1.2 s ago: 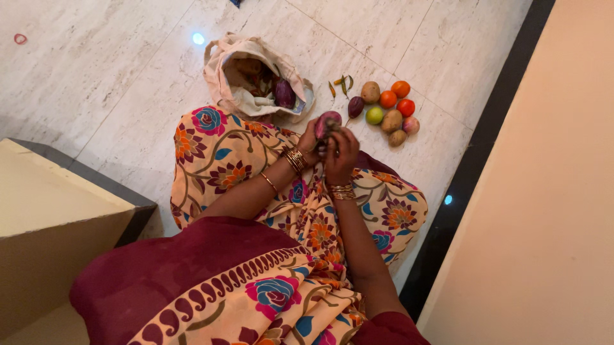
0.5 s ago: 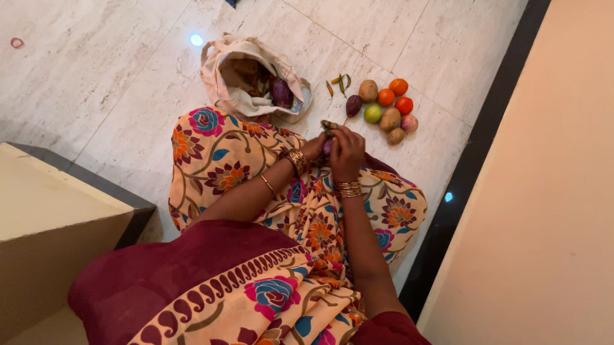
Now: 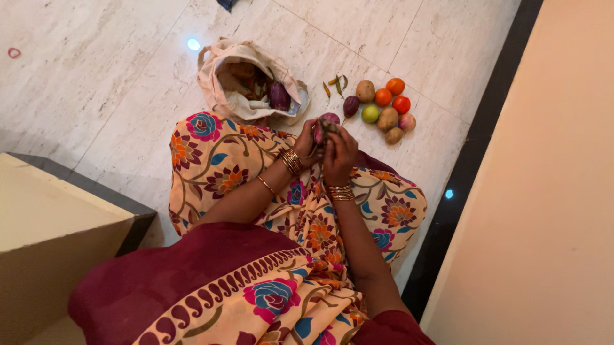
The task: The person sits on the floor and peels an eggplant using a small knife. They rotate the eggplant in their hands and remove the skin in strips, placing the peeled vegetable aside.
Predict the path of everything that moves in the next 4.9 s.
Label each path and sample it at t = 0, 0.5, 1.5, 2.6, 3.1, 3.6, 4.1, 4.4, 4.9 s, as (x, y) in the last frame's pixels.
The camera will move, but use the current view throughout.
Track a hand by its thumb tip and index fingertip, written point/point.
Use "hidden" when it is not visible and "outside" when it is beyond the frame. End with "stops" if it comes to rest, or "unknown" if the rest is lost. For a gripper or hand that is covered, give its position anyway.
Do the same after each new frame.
light purple streaked eggplant: (324, 127) (333, 138) (342, 144) (342, 153) (327, 128) (336, 136) (333, 156) (336, 134) (337, 134)
small dark checked cloth: (328, 127) (344, 121) (353, 127) (356, 135) (320, 136) (354, 132) (342, 135) (328, 137) (357, 135)
left hand: (316, 116)/(328, 133) (325, 124)/(338, 136) (341, 129)/(349, 142) (339, 136)/(343, 156) (312, 121)/(332, 131) (328, 122)/(327, 149) (330, 141)/(333, 153) (323, 128)/(338, 137) (328, 120)/(329, 147)
right hand: (330, 140)/(331, 131) (350, 131)/(347, 124) (360, 138)/(357, 130) (362, 142)/(359, 135) (327, 149)/(324, 139) (356, 142)/(355, 136) (353, 145)/(349, 141) (332, 149)/(331, 140) (354, 143)/(355, 137)

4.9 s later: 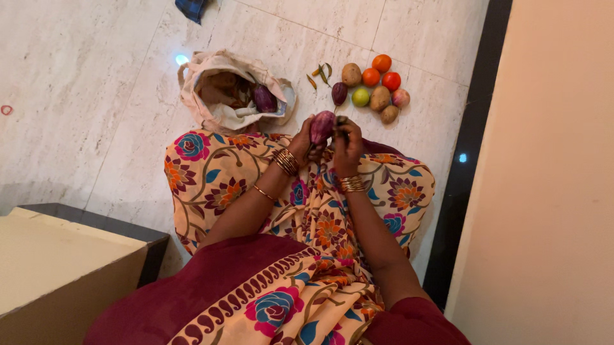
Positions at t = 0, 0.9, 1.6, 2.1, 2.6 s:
light purple streaked eggplant: (322, 127) (317, 122) (332, 143) (320, 121) (306, 117)
small dark checked cloth: (341, 124) (308, 131) (341, 123) (332, 129) (343, 135)
left hand: (311, 114)/(317, 141) (302, 116)/(321, 127) (326, 126)/(320, 156) (308, 113)/(318, 115) (303, 114)/(296, 109)
right hand: (339, 132)/(339, 126) (313, 144)/(309, 134) (347, 129)/(342, 122) (330, 134)/(332, 127) (343, 134)/(352, 115)

